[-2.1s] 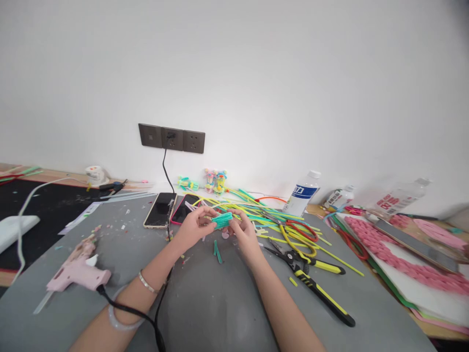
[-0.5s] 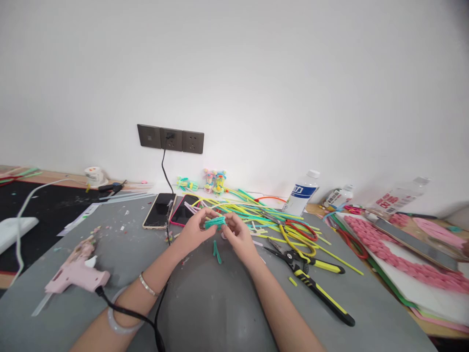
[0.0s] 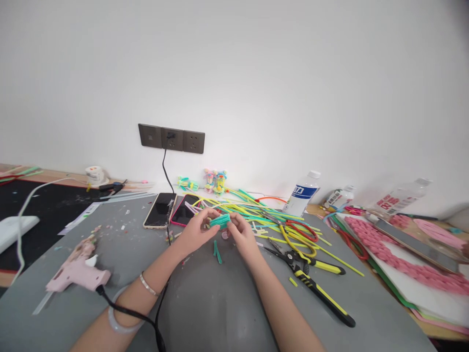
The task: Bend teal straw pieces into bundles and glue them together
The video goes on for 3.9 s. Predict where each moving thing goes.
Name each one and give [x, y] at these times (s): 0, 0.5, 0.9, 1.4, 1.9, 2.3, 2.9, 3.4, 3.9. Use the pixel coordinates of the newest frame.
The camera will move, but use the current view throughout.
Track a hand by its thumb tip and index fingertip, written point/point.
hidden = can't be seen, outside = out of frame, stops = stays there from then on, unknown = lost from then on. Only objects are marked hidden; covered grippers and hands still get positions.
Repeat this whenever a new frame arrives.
bundle of teal straw pieces: [220, 221] [215, 219] [214, 220] [216, 222] [212, 216] [208, 212] [216, 220] [216, 220] [210, 212]
pink hot glue gun: [77, 271] [77, 271] [77, 271] [71, 268] [206, 201] [253, 216] stops
left hand: [221, 228]/[220, 219] [219, 221]/[217, 214] [218, 223]/[215, 216] [219, 226]/[217, 219] [216, 221]/[215, 217] [211, 213]/[209, 209] [215, 223]/[215, 216] [218, 223]/[216, 217] [212, 214]/[209, 210]
right hand: [224, 220]/[225, 222] [235, 218]/[233, 212] [73, 327]/[98, 274] [78, 289]/[91, 249] [205, 221]/[198, 211] [254, 218]/[244, 223] [239, 222]/[233, 219] [240, 224]/[232, 220] [251, 219]/[239, 224]

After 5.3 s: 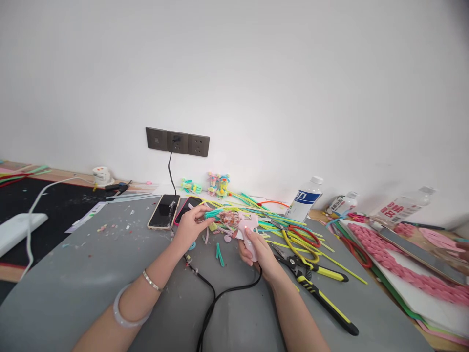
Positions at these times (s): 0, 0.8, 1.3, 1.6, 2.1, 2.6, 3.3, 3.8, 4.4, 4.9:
pink hot glue gun: [245, 226] [247, 225] [249, 223] [248, 223] [262, 220] [152, 206] [98, 258] stops
right hand: [246, 227]/[235, 238] [246, 226]/[238, 240] [248, 226]/[239, 239] [247, 226]/[239, 240] [262, 222]/[255, 229] [128, 246]/[153, 202] [136, 237]/[135, 219] [239, 204]/[239, 209] [226, 211]/[230, 211] [226, 215]/[227, 203]

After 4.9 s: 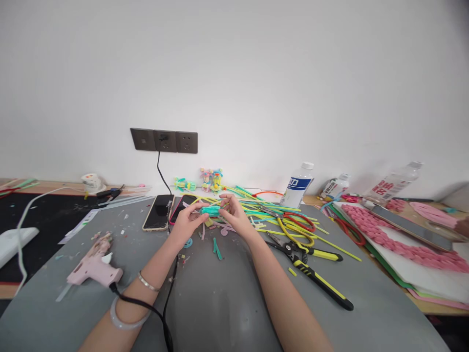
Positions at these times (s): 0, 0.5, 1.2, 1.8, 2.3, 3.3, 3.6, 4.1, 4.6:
right hand: [219, 210]/[220, 199] [219, 210]/[219, 196] [220, 209]/[222, 195] [219, 208]/[228, 213] [218, 208]/[230, 219] [211, 211]/[211, 203] [211, 211]/[211, 205] [211, 211]/[209, 201] [209, 214]/[211, 203]

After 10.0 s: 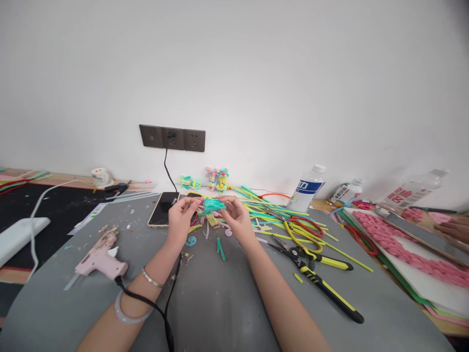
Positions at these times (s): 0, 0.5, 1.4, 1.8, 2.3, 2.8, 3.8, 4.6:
left hand: [200, 200]/[200, 202] [213, 211]/[208, 200] [212, 210]/[212, 200] [213, 213]/[213, 201] [213, 213]/[214, 204] [214, 216]/[209, 209] [214, 216]/[207, 190] [214, 213]/[213, 212]
right hand: [220, 208]/[221, 203] [219, 209]/[221, 205] [215, 210]/[219, 213] [214, 213]/[219, 212] [216, 212]/[219, 212] [216, 211]/[217, 209] [213, 215]/[210, 204] [218, 209]/[217, 204]

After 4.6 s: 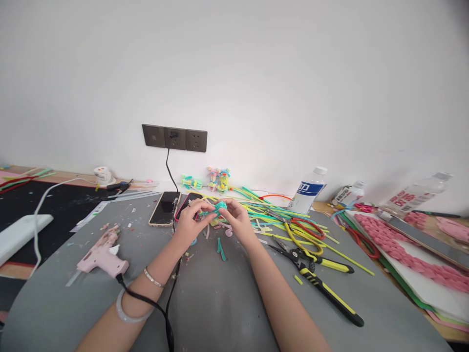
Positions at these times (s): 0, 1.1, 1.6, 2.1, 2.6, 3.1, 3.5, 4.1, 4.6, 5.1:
bundle of teal straw pieces: [220, 208] [220, 209] [230, 215] [223, 223] [213, 233] stops
left hand: [215, 213]/[214, 212] [197, 195]/[195, 209] [213, 212]/[209, 212] [212, 212]/[210, 205] [214, 214]/[215, 210] [212, 213]/[212, 200] [212, 213]/[212, 199] [218, 218]/[215, 200] stops
right hand: [219, 209]/[219, 204] [226, 202]/[224, 202] [227, 202]/[221, 202] [218, 210]/[214, 213] [216, 212]/[211, 214] [211, 216]/[210, 215] [212, 214]/[212, 217] [219, 207]/[220, 212] [215, 217]/[215, 218] [216, 215]/[216, 221]

